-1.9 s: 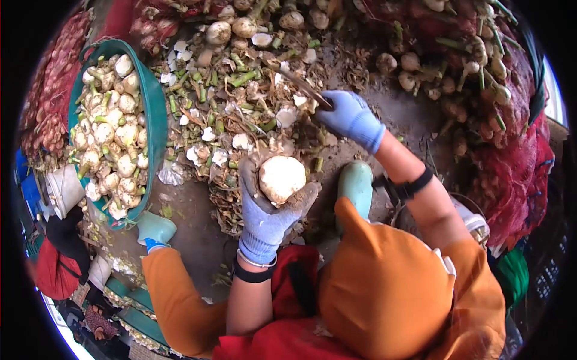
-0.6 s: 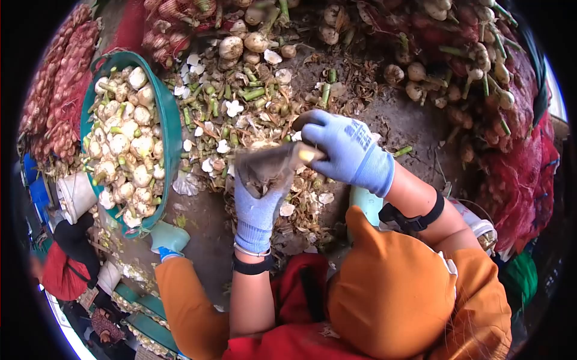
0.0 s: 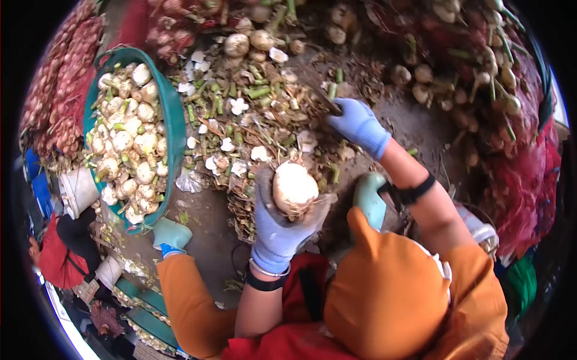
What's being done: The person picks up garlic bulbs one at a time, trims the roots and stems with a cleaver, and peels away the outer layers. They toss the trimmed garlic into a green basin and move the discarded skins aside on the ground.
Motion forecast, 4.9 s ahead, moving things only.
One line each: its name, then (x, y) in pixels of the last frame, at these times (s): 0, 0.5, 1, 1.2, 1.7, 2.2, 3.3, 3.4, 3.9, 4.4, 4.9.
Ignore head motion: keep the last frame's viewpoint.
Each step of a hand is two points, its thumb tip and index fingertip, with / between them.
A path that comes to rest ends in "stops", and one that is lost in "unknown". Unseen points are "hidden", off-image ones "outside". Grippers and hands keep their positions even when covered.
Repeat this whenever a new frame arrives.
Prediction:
cleaver: (323, 100) (294, 64) (481, 111) (511, 225) (392, 74) (291, 168) (277, 96) (247, 69) (295, 44) (325, 54) (339, 56)
large garlic bulb: (295, 187) (128, 172) hidden hidden hidden hidden hidden hidden hidden hidden hidden
small garlic bulb: (297, 46) (297, 46) (452, 148) (501, 250) hidden hidden hidden hidden hidden hidden hidden
garlic bulb: (236, 45) (236, 45) (236, 45) (240, 43) (310, 99) (298, 127) (231, 124) (205, 103) hidden hidden hidden
left hand: (319, 195)/(284, 155) (115, 196)/(130, 148) (203, 90)/(187, 77) (245, 46)/(229, 29) (281, 90)/(303, 84) (328, 153)/(297, 118) (226, 136)/(223, 123) (184, 141)/(194, 125) (211, 127)/(202, 124) (255, 81)/(265, 61) (261, 70)/(268, 47)
right hand: (318, 120)/(324, 119) (305, 73)/(304, 67) (460, 156)/(453, 140) (504, 254)/(505, 242) (390, 131)/(387, 129) (334, 143)/(331, 125) (307, 102)/(311, 95) (287, 81)/(289, 72) (297, 81)/(296, 75) (317, 91)/(314, 86) (329, 96)/(326, 90)

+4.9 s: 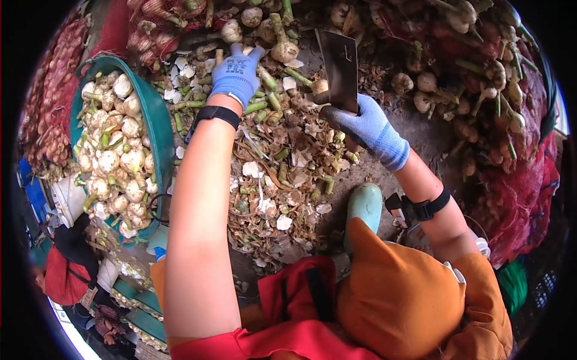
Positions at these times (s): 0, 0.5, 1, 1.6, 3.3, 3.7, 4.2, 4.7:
cleaver: (339, 67) (285, 141) (315, 106) (334, 111) (322, 81) (289, 92) (267, 171) (281, 111)
garlic bulb with stem: (228, 80) (228, 80) (220, 87) (270, 174) (114, 210) hidden hidden hidden
garlic bulb with green stem: (249, 51) (293, 125) (75, 139) hidden hidden hidden hidden hidden
tan garlic bulb with green stem: (321, 89) (321, 89) (321, 89) (321, 89) (321, 89) (279, 159) (263, 184) (142, 194)
left hand: (251, 77)/(259, 51) (297, 136)/(288, 128) (223, 83)/(210, 81) (270, 164)/(259, 153) (120, 241)/(125, 175) (301, 173)/(275, 138) (294, 195)/(271, 172) (141, 204)/(146, 169)
right hand: (327, 115)/(323, 105) (330, 120)/(334, 110) (330, 127)/(333, 115) (334, 123)/(332, 113) (328, 95)/(328, 83) (286, 162)/(294, 161) (306, 149)/(305, 137) (294, 124)/(298, 113)

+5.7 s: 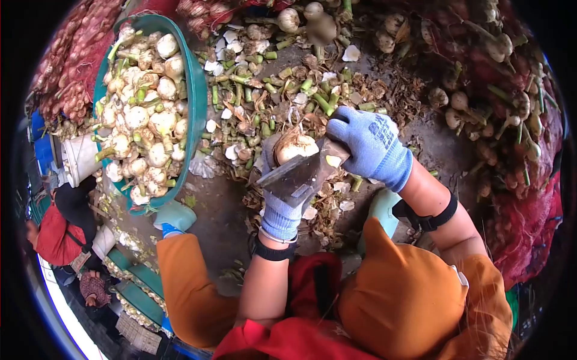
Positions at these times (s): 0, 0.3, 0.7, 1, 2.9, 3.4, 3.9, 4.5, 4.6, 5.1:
cleaver: (299, 175) (335, 74) (302, 51) (292, 52) (274, 47) (280, 155) (286, 171) (351, 83) (343, 43) (341, 115)
garlic bulb with green stem: (296, 148) (319, 147) (127, 156) hidden hidden hidden hidden hidden hidden hidden
garlic bulb: (288, 20) (288, 20) (288, 20) (288, 20) hidden (279, 137) (281, 157) (190, 137) hidden hidden
garlic bulb: (314, 12) (314, 12) (314, 12) (314, 12) (109, 160) hidden hidden hidden hidden hidden
garlic bulb: (385, 42) (385, 42) (385, 42) (385, 42) (385, 42) (385, 42) (385, 42) (385, 42) (365, 65) (299, 147)
left hand: (318, 168)/(290, 138) (337, 174)/(297, 129) (124, 174)/(144, 124) (228, 133)/(225, 107) (136, 161)/(159, 128) (303, 162)/(281, 129) (305, 186)/(290, 156) (192, 151)/(193, 120) (146, 159)/(165, 120) (318, 163)/(289, 124)
right hand: (333, 148)/(332, 131) (335, 119)/(333, 119) (336, 58)/(336, 51) (329, 54)/(331, 47) (290, 77)/(287, 62) (323, 144)/(327, 129) (329, 143)/(330, 128) (361, 95)/(367, 89) (372, 55)/(377, 49) (341, 133)/(342, 118)

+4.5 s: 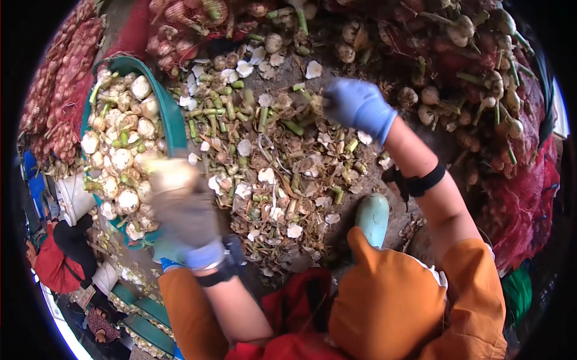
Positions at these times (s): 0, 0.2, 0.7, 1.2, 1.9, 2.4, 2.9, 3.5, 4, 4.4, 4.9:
cleaver: (314, 101) (303, 61) (302, 137) (290, 132) (310, 64) (275, 194) (272, 200) (277, 145) (282, 143) (318, 148) (258, 201)
garlic bulb: (346, 53) (329, 80) (275, 170) (289, 200) (99, 166) hidden hidden hidden hidden hidden hidden
garlic bulb: (351, 32) (351, 32) (351, 32) (351, 32) (301, 109) (269, 164) (269, 179) (256, 160) hidden hidden hidden
brown garlic skins: hidden hidden hidden hidden hidden hidden hidden hidden (264, 190) (275, 181) hidden
left hand: (171, 189)/(170, 160) (133, 199)/(146, 162) (289, 185)/(258, 151) (306, 219)/(279, 178) (149, 204)/(151, 156) (299, 187)/(258, 150) (290, 200)/(269, 174) (273, 193)/(281, 170) (289, 197)/(275, 181) (291, 199)/(287, 172) (274, 179)/(277, 170)
right hand: (325, 111)/(330, 104) (333, 69)/(338, 61) (304, 153)/(304, 138) (314, 138)/(316, 132) (333, 69)/(332, 56) (315, 174)/(312, 157) (306, 175)/(303, 159) (296, 176)/(295, 166) (292, 184)/(285, 169) (310, 194)/(304, 187) (299, 172)/(294, 152)

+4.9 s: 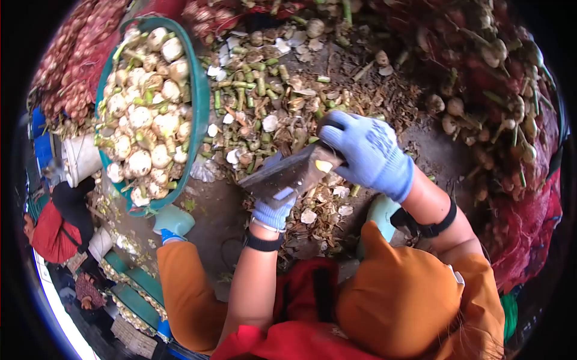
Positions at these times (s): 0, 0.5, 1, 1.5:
cleaver: (286, 178) (336, 82) (534, 261) (449, 123)
small garlic bulb: (381, 58) (381, 58) (491, 267) hidden
left hand: (301, 159)/(304, 152) (167, 150)/(201, 113) (194, 185)/(206, 166) (224, 193)/(237, 171)
right hand: (332, 154)/(330, 134) (356, 98)/(358, 89) (500, 290)/(499, 277) (456, 155)/(458, 146)

